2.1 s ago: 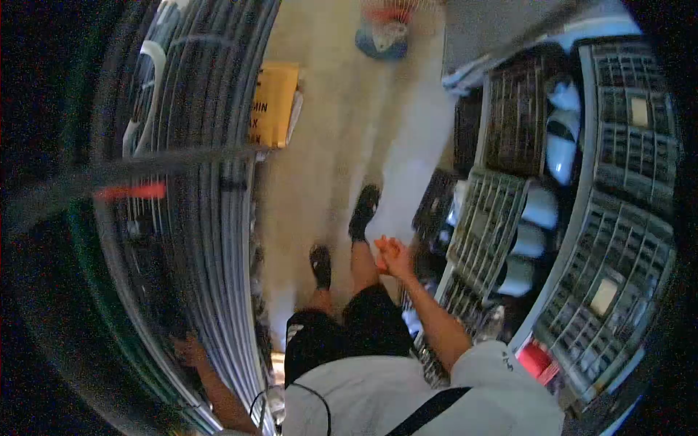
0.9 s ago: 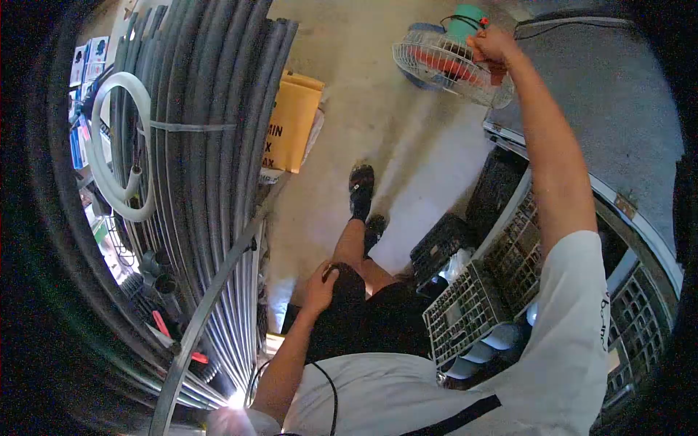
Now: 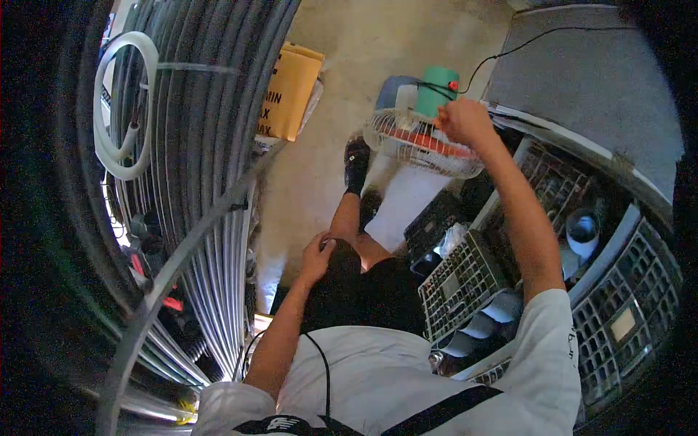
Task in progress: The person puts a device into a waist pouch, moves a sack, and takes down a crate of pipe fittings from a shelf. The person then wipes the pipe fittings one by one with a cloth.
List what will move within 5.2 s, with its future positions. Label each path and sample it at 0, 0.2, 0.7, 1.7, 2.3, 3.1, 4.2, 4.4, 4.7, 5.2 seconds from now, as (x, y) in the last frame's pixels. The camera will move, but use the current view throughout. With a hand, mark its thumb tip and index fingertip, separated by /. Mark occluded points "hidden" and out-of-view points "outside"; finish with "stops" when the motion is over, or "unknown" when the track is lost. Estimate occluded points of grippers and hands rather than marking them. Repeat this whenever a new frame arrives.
orange cloth: (443, 122) (428, 159) (404, 193) (410, 184) (417, 173) (412, 179) (354, 316) (357, 350) (349, 366) (342, 386)
electric fan with green motor and red blades: (424, 125) (408, 154) (394, 177) (395, 176) (396, 172) (393, 178) (399, 237) stops
left hand: (333, 242)/(329, 231) (337, 260)/(333, 250) (320, 277)/(317, 270) (322, 274)/(319, 266) (326, 271)/(323, 265) (327, 274)/(325, 268) (315, 298)/(314, 290) (298, 312)/(295, 302) (276, 298)/(278, 289) (269, 300)/(270, 292)
right hand: (439, 120)/(453, 122) (426, 157)/(438, 158) (404, 191)/(412, 192) (406, 183)/(414, 178) (415, 171)/(420, 166) (410, 178)/(420, 175) (358, 312)/(362, 311) (359, 348)/(362, 348) (345, 361)/(349, 365) (348, 387)/(355, 383)

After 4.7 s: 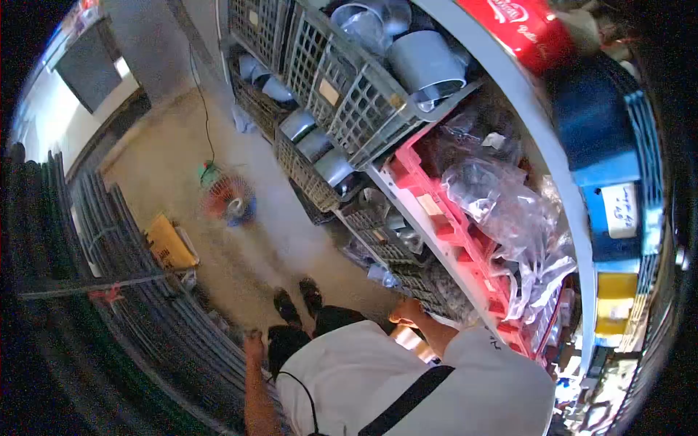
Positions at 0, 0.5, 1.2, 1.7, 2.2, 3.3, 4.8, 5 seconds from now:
orange cloth: (399, 317) (336, 305) (352, 278) (388, 304) (391, 339) (389, 324) (396, 325) (394, 314)
dark gray plastic crate of pipe fittings: (376, 82) (376, 82) (376, 82) (376, 82) (376, 82) (376, 82) (362, 88) (359, 89)
left hand: (262, 335)/(258, 328) (252, 337)/(252, 334) (243, 328)/(245, 326) (254, 260)/(258, 263) (379, 83)/(336, 72) (410, 79)/(347, 65) (355, 89)/(303, 64) (347, 102)/(299, 68)
right hand: (389, 320)/(397, 317) (337, 297)/(341, 289) (356, 264)/(361, 268) (388, 298)/(389, 299) (386, 333)/(392, 332) (392, 313)/(394, 313) (402, 316)/(403, 316) (400, 306)/(402, 304)

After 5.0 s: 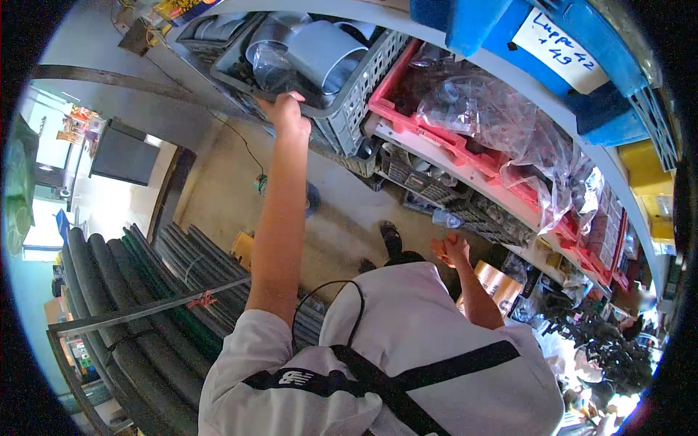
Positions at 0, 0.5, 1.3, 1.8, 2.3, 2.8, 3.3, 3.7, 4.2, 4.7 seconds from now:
orange cloth: (442, 250) (366, 174) (367, 149) (364, 149) (360, 157) (352, 172) (386, 216) (429, 129) (430, 120) (430, 112)
dark gray plastic crate of pipe fittings: (309, 78) (307, 80) (309, 79) (309, 78) (307, 78) (304, 79) (303, 85) (300, 94) stops
smartphone: hidden hidden hidden hidden hidden (363, 141) (399, 155) (428, 72) hidden hidden
right hand: (444, 240)/(449, 238) (369, 161)/(379, 154) (369, 135)/(374, 134) (370, 132)/(374, 132) (363, 142)/(374, 130) (353, 158)/(372, 143) (401, 192)/(408, 199) (428, 99)/(440, 104) (413, 103)/(417, 100) (405, 77)/(412, 73)

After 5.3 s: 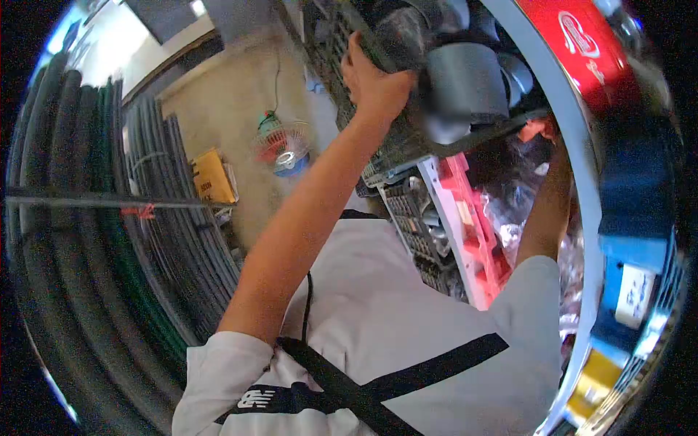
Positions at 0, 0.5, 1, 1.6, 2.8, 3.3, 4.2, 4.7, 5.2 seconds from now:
orange cloth: (534, 131) (542, 121) (537, 119) (498, 143) (359, 254) (329, 240) (335, 262) (335, 258) (340, 272)
dark gray plastic crate of pipe fittings: (436, 87) (440, 80) (422, 89) (327, 170) (306, 287) (306, 278) (295, 276) (303, 282) (293, 278)
left hand: (408, 77)/(348, 33) (396, 43)/(359, 14) (335, 81)/(312, 47) (205, 232)/(179, 189) (286, 344)/(264, 337) (286, 316)/(267, 314) (272, 313)/(259, 311) (322, 364)/(315, 361) (332, 364)/(327, 363)
right hand: (559, 106)/(553, 107) (558, 94)/(553, 94) (552, 91)/(546, 90) (498, 102)/(493, 86) (346, 243)/(342, 230) (316, 228)/(313, 224) (329, 250)/(331, 255) (328, 247)/(329, 250) (336, 264)/(336, 267)

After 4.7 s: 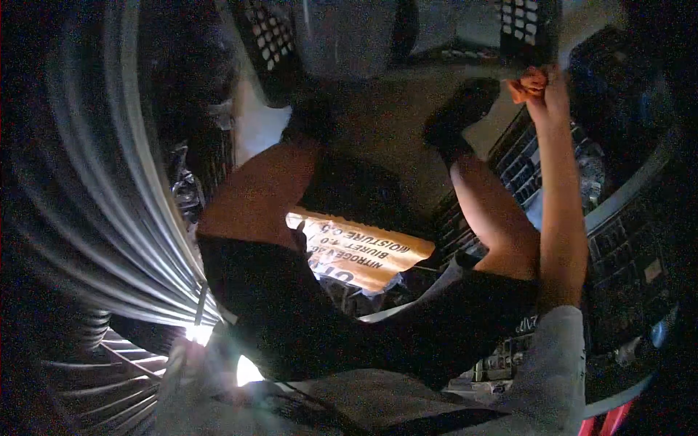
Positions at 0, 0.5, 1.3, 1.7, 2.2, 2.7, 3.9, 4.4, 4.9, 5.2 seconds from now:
orange cloth: (526, 85) (508, 115) (560, 228) (580, 265) (599, 237) (590, 214) (453, 374) (514, 355) (511, 330) (525, 357)
dark gray plastic crate of pipe fittings: (393, 27) outside stops
large gray PVC elbow fitting: hidden hidden outside outside outside outside (435, 394) (453, 375) (441, 352) (480, 370)
left hand: (254, 218)/(244, 197) (268, 211)/(261, 200) (274, 224)/(273, 220) (327, 384)/(323, 380) (530, 92)/(547, 63) (505, 8)/(503, 2) outside/(432, 404) (435, 386)/(445, 377) (436, 380)/(437, 362) (435, 381)/(458, 371)
right hand: (547, 64)/(539, 66) (532, 103)/(516, 101) (573, 225)/(574, 211) (610, 283)/(611, 262) (626, 248)/(621, 237) (620, 221)/(617, 198) (443, 391)/(464, 365) (542, 388)/(543, 362) (533, 356)/(538, 325) (548, 383)/(557, 365)

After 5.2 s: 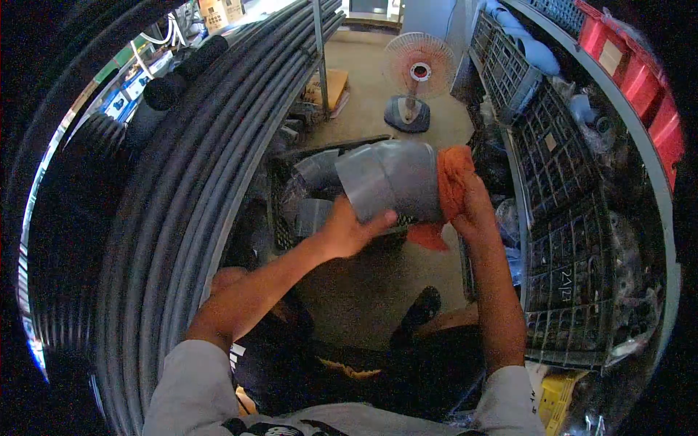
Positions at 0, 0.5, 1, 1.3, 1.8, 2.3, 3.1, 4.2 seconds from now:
orange cloth: (450, 187) (444, 186) (432, 201) (422, 208) (416, 203) (432, 202) (393, 193) (392, 190)
large gray PVC elbow fitting: (393, 181) (385, 178) (378, 193) (382, 196) (365, 202) (392, 212) (370, 204) (405, 238)
left hand: (385, 208)/(381, 188) (355, 162)/(365, 162) (355, 169)/(365, 177) (368, 198)/(363, 202) (354, 177)/(358, 184) (379, 217)/(375, 224) (372, 192)/(375, 199) (395, 222)/(388, 232)
right hand: (462, 158)/(444, 155) (458, 163)/(439, 162) (433, 179)/(426, 178) (435, 173)/(415, 179) (415, 187)/(410, 188) (426, 185)/(427, 195) (376, 208)/(371, 183) (389, 203)/(384, 191)

